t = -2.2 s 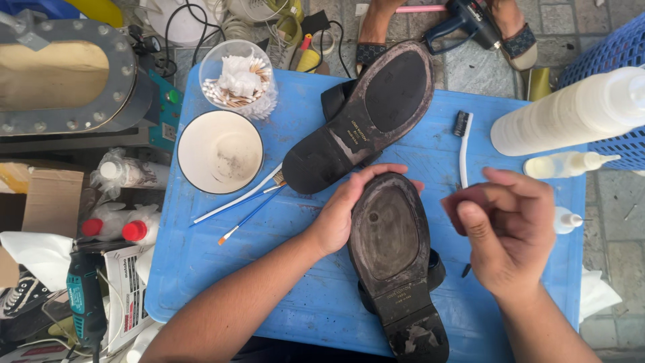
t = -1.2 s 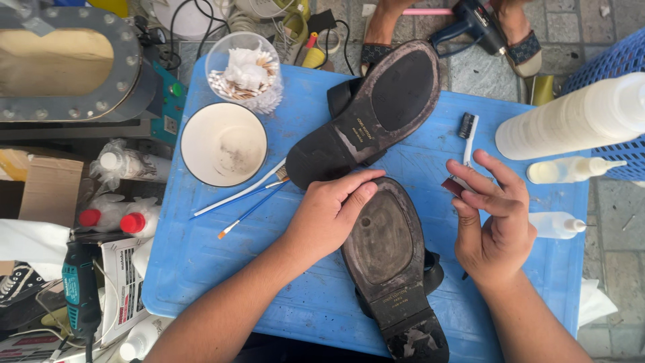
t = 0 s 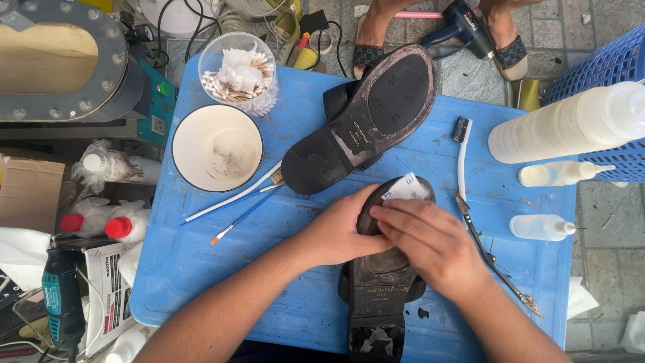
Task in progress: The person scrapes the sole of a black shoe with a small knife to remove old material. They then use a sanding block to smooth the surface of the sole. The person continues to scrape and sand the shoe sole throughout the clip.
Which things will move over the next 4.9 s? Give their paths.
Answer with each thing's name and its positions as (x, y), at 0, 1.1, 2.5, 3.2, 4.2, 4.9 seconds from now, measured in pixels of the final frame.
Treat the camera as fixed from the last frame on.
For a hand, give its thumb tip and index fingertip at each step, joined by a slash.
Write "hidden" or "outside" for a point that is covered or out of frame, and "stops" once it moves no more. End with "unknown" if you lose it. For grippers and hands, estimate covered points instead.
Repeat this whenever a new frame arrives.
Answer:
small piece of reddish-brown sandpaper: (405, 191) (435, 214) (425, 212) (413, 232) (444, 220) (443, 236)
left hand: (395, 246)/(394, 192) (396, 248)/(397, 195) (396, 249)/(396, 194) (394, 251)/(396, 192) (352, 299)/(347, 244) (229, 289)/(211, 226)
right hand: (394, 237)/(387, 218) (437, 202)/(446, 201) (394, 201)/(401, 195) (389, 208)/(396, 202) (437, 214)/(434, 196) outside

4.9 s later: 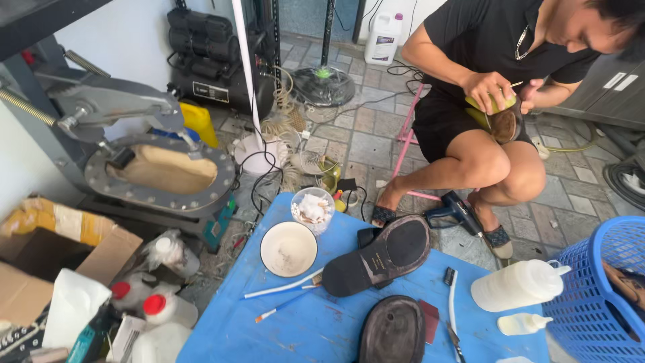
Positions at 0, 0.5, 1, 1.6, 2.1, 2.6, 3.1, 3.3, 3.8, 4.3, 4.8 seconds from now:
small piece of reddish-brown sandpaper: (428, 320) (428, 320) (439, 302) (464, 298) (462, 301) (449, 296) (450, 296) (451, 298) (441, 301) (450, 290) (437, 292)
left hand: (302, 309)/(298, 270) (331, 307)/(329, 278) (371, 311)/(371, 291) (421, 292)/(421, 280) (454, 323)/(464, 287) (440, 305)/(440, 287) (439, 301)/(438, 285) (439, 305)/(442, 294) (438, 305)/(437, 297) (402, 305)/(399, 272) (406, 303)/(410, 287)
right hand: (577, 314)/(586, 288) (547, 332)/(553, 315) (433, 312)/(434, 284) (449, 303)/(463, 288) (447, 304)/(449, 291) (445, 312)/(454, 296) (443, 316)/(447, 292) (443, 312)/(444, 296) (439, 312)/(436, 300) (453, 307)/(456, 301) (427, 305)/(431, 289)

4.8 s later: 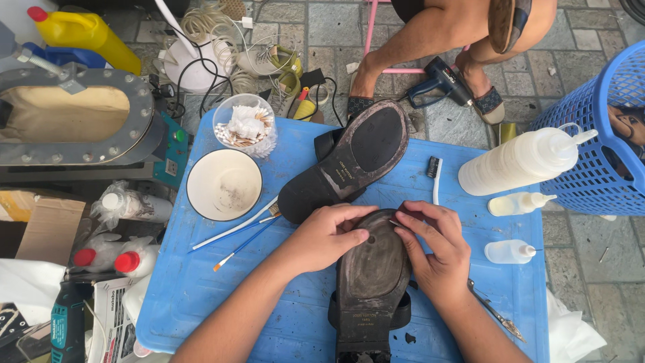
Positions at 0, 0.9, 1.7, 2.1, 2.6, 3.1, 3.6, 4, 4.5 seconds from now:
black sandal with worn, stripped sole: (369, 290) (373, 291) (381, 291) (378, 289) (378, 289) (379, 288) (377, 290) (379, 291) (383, 289)
small piece of reddish-brown sandpaper: (402, 220) (399, 220) (396, 215) hidden hidden hidden hidden hidden (417, 219)
left hand: (373, 234)/(378, 214) (384, 248)/(391, 212) (385, 251)/(390, 212) (386, 250)/(394, 210) (384, 249)/(392, 210) (384, 251)/(392, 208) (385, 254)/(393, 209) (386, 256)/(394, 211) (393, 253)/(397, 216)
right hand: (397, 230)/(400, 213) (400, 233)/(392, 213) (406, 227)/(393, 210) (396, 237)/(381, 220) (391, 243)/(379, 224) (396, 241)/(381, 221) (394, 242)/(383, 227) (402, 238)/(389, 219) (406, 222)/(408, 210)

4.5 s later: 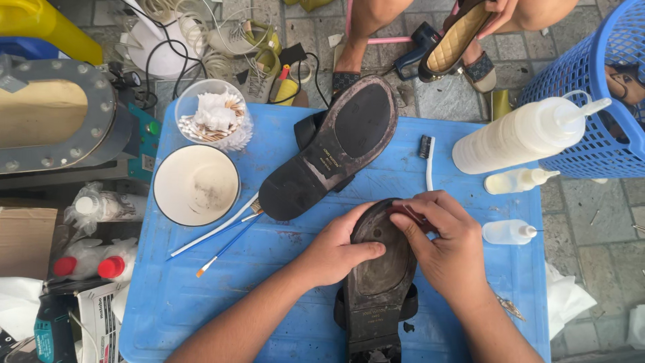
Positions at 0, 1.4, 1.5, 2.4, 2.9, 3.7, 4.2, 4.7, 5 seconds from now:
small piece of reddish-brown sandpaper: (409, 214) (407, 218) (393, 234) (409, 232) (408, 230) (393, 232) (390, 234) stops
right hand: (397, 218)/(399, 205) (394, 217)/(399, 216) (385, 227)/(391, 225) (391, 220)/(397, 217) (392, 217)/(401, 217) (385, 224)/(395, 232) (384, 226)/(393, 233) (383, 231)/(391, 234) (379, 231)/(387, 232)

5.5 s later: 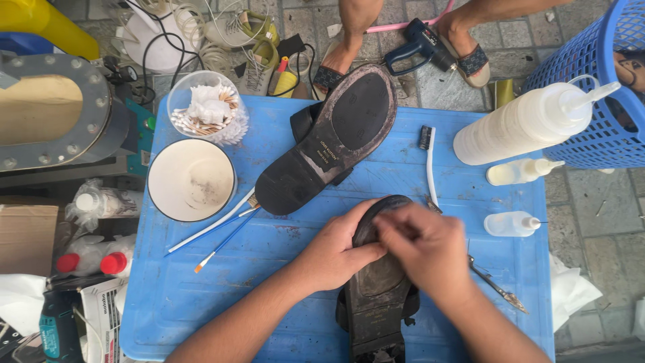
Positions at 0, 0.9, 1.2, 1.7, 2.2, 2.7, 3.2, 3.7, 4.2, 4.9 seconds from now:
black sandal with worn, stripped sole: (378, 282) (373, 284) (359, 287) (360, 286) (365, 288) (366, 286) (362, 285) (362, 286) (367, 281) (366, 278)
small piece of reddish-brown sandpaper: (399, 228) (484, 200) (449, 209) (437, 206) (426, 204) (419, 207) (409, 209) (410, 211) (387, 206) hidden
left hand: (386, 251)/(389, 201) (374, 238)/(382, 187) (360, 208)/(362, 200) (353, 210)/(351, 210) (374, 205)/(374, 200) (372, 204)/(369, 194) (347, 232)/(345, 206) (356, 259)/(326, 222) (379, 259)/(358, 210) (376, 258)/(354, 214)
right hand: (382, 220)/(391, 220) (480, 197)/(476, 202) (453, 205)/(442, 206) (444, 203)/(428, 204) (430, 205)/(421, 201) (422, 209)/(415, 199) (412, 214)/(405, 203) (413, 215)/(409, 202) (381, 223)/(376, 203) (376, 224)/(368, 201)

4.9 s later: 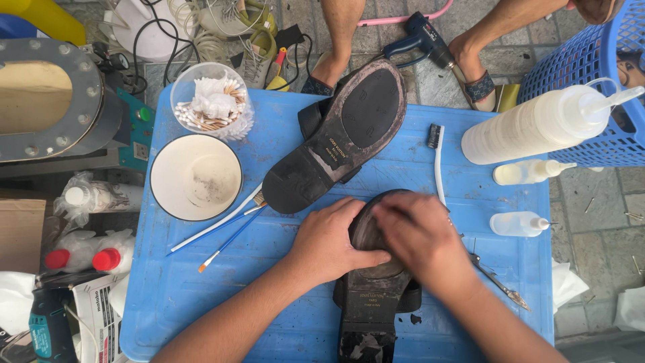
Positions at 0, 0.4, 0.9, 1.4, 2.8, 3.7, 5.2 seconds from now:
small piece of reddish-brown sandpaper: hidden hidden hidden hidden hidden (398, 189) (453, 208)
left hand: (387, 258)/(364, 213) (389, 256)/(365, 213) (387, 257)/(365, 215) (382, 257)/(362, 219) (389, 255)/(367, 214) (391, 255)/(369, 209) (372, 226)/(377, 208)
right hand: (389, 225)/(382, 202) (381, 231)/(378, 213) (384, 237)/(379, 219) (385, 235)/(380, 218) (383, 232)/(374, 221) (391, 227)/(381, 217) (458, 211)/(458, 197)

